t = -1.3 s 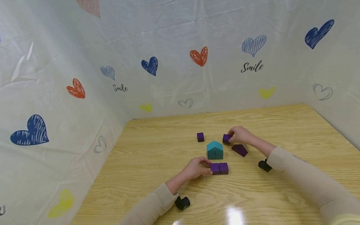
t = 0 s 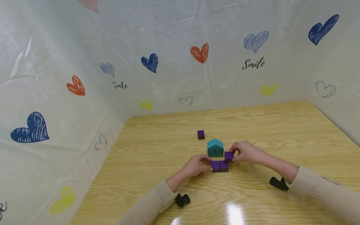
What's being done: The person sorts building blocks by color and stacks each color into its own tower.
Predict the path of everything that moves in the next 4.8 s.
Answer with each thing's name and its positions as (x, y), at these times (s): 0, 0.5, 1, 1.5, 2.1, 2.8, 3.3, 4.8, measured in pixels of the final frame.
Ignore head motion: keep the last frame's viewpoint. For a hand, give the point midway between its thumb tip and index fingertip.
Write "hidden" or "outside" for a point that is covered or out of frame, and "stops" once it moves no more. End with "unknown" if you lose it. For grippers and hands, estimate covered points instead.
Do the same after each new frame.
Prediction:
left hand: (212, 167) (212, 167) (212, 167) (212, 167) (203, 155) (194, 132) (195, 131) (199, 134)

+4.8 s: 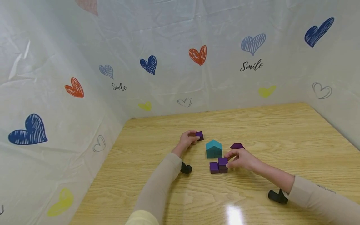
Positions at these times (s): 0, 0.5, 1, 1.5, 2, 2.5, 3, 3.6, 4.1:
purple cube block: (199, 136) (197, 134) (198, 140) (204, 153) (209, 161) (213, 163) stops
left hand: (198, 135) (194, 133) (195, 140) (201, 153) (206, 161) (211, 164) stops

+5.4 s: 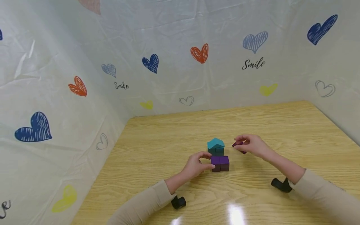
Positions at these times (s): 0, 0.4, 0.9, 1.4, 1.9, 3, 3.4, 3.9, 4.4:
purple triangular roof block: (240, 147) (240, 147) (240, 147) (240, 147) (240, 146) (233, 149) (225, 155) (221, 157) (220, 157)
right hand: (234, 146) (243, 143) (240, 147) (241, 147) (242, 147) (235, 150) (227, 157) (221, 159) (220, 159)

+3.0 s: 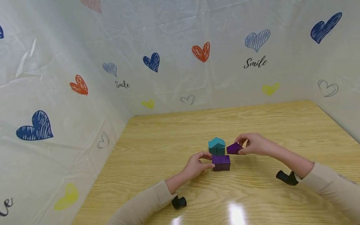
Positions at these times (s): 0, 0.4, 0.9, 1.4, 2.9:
purple triangular roof block: (235, 149) (227, 154) (222, 157) stops
left hand: (213, 162) (213, 162) (214, 162) (214, 162) (210, 145)
right hand: (237, 150) (228, 156) (222, 158) (221, 159) (222, 145)

